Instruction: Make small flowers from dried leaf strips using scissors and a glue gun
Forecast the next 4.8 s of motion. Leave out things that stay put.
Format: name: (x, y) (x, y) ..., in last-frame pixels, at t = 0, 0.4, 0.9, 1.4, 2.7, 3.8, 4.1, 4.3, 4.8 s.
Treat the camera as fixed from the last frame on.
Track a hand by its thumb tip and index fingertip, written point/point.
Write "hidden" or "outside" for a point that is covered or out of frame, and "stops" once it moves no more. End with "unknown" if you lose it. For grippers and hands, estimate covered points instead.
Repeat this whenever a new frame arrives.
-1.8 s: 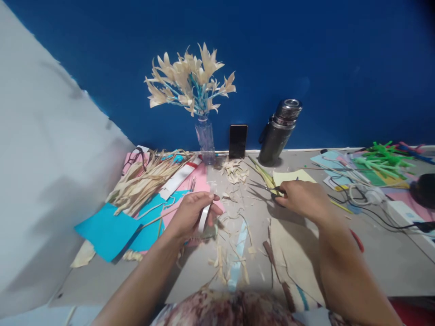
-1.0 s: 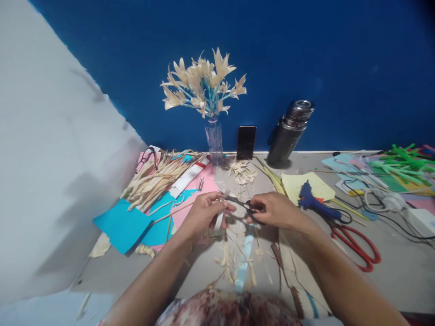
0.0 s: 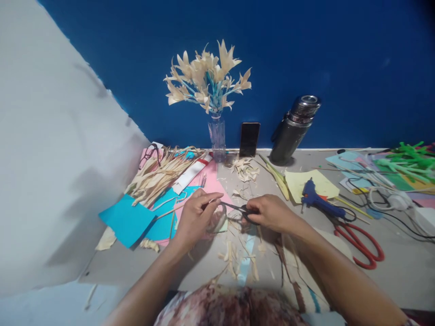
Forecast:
small black-handled scissors: (242, 210) (247, 204) (276, 193) (270, 207) hidden hidden hidden hidden hidden
roll of white tape: (217, 216) (219, 214) (210, 217) (214, 224) (201, 185) stops
short strip of white tape: hidden hidden hidden hidden hidden (237, 202) (245, 190) (241, 199) (239, 195)
left hand: (219, 200)/(223, 197) (224, 196)/(226, 196) (202, 182)/(211, 186) (206, 188)/(219, 197) (214, 213)/(221, 203) (239, 198)/(234, 206) (216, 187)/(213, 200) (232, 195)/(227, 205) (234, 191)/(230, 211)
right hand: (246, 217)/(255, 219) (258, 210)/(258, 205) (277, 201)/(287, 206) (269, 208)/(269, 203) (236, 202)/(241, 209) (233, 194)/(238, 201) (243, 190)/(247, 196) (243, 191)/(246, 197) (244, 191)/(246, 200)

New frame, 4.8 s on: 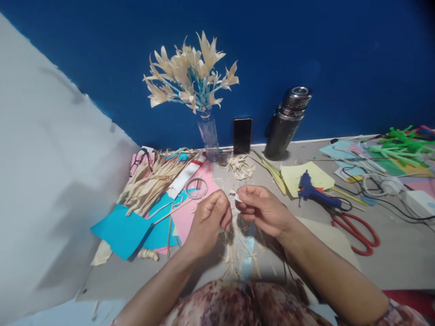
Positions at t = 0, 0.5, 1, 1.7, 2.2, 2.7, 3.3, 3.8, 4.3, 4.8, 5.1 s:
short strip of white tape: (235, 198) (234, 198) (234, 198) (234, 198) (233, 199) (231, 202) (231, 210) (234, 214) (233, 208) stops
left hand: (228, 196)/(226, 216) (236, 203)/(236, 208) (236, 202)/(236, 208) (235, 202)/(236, 209) (236, 204)/(237, 210) (233, 207)/(231, 212) (227, 206)/(223, 209) (232, 210)/(231, 216) stops
right hand: (238, 195)/(242, 203) (235, 195)/(238, 201) (235, 194)/(238, 202) (234, 195)/(238, 202) (234, 195)/(237, 203) (232, 198)/(234, 205) (243, 193)/(239, 198) (239, 206)/(235, 212) stops

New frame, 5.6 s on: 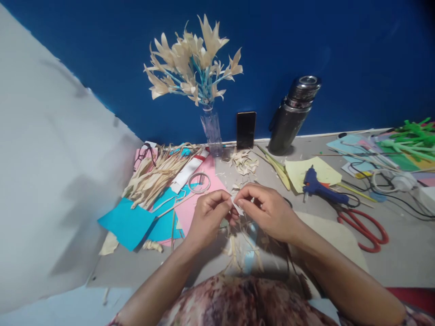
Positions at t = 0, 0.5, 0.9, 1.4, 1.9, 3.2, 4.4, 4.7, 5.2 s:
short strip of white tape: (237, 206) (238, 208) (238, 209) (237, 208) (240, 209) (240, 213) stops
left hand: (235, 202)/(234, 210) (235, 202)/(235, 211) (234, 205)/(234, 213) (231, 203)/(233, 211) (235, 206)/(240, 214) (234, 209)/(239, 215) (233, 210)/(238, 213) (233, 211)/(238, 215) (234, 212)/(240, 218)
right hand: (240, 201)/(237, 207) (241, 201)/(238, 208) (241, 202)/(238, 208) (241, 203)/(236, 207) (245, 204)/(241, 207) (245, 208)/(244, 212) (245, 207)/(244, 212) (245, 208)/(243, 214) (245, 212)/(246, 216)

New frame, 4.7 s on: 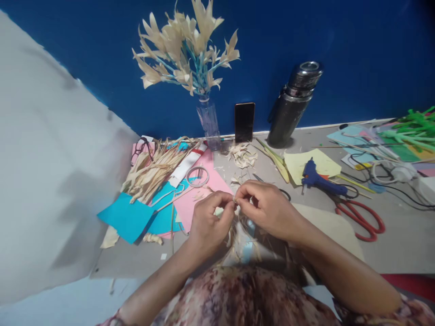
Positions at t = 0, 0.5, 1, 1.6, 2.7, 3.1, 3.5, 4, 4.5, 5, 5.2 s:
short strip of white tape: (237, 206) (237, 207) (236, 207) (237, 213) (236, 211) (236, 210) (233, 209) (229, 202) (218, 193) (233, 192) (233, 200)
left hand: (230, 203)/(235, 207) (231, 205)/(237, 210) (229, 205)/(233, 213) (231, 210)/(236, 221) (231, 208)/(235, 214) (231, 207)/(233, 215) (229, 208)/(231, 216) (225, 203)/(227, 211) (214, 196)/(215, 200) (224, 197)/(228, 202) (226, 194)/(227, 207)
right hand: (242, 201)/(240, 206) (242, 204)/(243, 208) (240, 203)/(238, 208) (240, 209)/(241, 213) (239, 205)/(239, 211) (239, 206)/(240, 211) (238, 207)/(238, 212) (234, 203)/(232, 207) (231, 199)/(228, 198) (235, 187)/(240, 191) (234, 193)/(237, 197)

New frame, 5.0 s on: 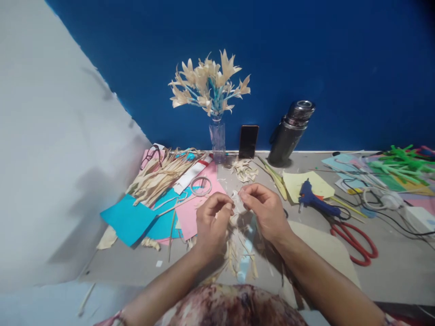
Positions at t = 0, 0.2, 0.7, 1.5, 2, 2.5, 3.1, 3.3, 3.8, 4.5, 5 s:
short strip of white tape: (237, 200) (237, 207) (242, 202) (244, 200) (240, 197) (197, 211) (192, 215) stops
small dried-leaf flower: hidden hidden hidden hidden hidden hidden (239, 194) (239, 194) (242, 188) (250, 202) (260, 214)
left hand: (229, 203)/(232, 208) (232, 200)/(232, 213) (238, 203)/(241, 214) (246, 204)/(249, 211) (239, 204)/(242, 210) (198, 211)/(193, 224) (204, 199)/(205, 204) (234, 202)/(234, 208) (243, 190)/(238, 195) (251, 204)/(248, 210) (254, 214)/(259, 216)
right hand: (240, 195)/(243, 199) (238, 200)/(241, 204) (246, 188)/(247, 193) (249, 189)/(249, 191) (250, 182)/(254, 188) (245, 188)/(248, 192) (276, 174)/(280, 177) (269, 184)/(272, 187) (267, 188)/(269, 191) (258, 200)/(259, 197) (256, 203)/(256, 206)

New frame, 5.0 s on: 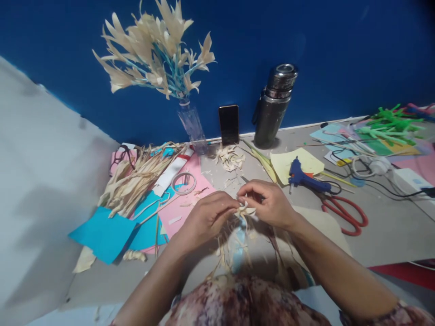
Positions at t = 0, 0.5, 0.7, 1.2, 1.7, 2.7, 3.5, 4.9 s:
small dried-leaf flower: (244, 210) (244, 217) (243, 217) (243, 222) (243, 204) (230, 193) (217, 189) (242, 221)
left hand: (237, 211)/(244, 212) (236, 215)/(239, 215) (236, 214)/(234, 209) (236, 219)/(242, 217) (238, 208)/(235, 211) (229, 197)/(225, 200) (217, 193)/(212, 199) (234, 218)/(242, 224)
right hand: (240, 197)/(240, 201) (240, 203)/(240, 209) (239, 209)/(240, 213) (242, 214)/(243, 217) (242, 211)/(237, 200) (231, 202)/(237, 205) (243, 198)/(235, 196) (239, 215)/(240, 214)

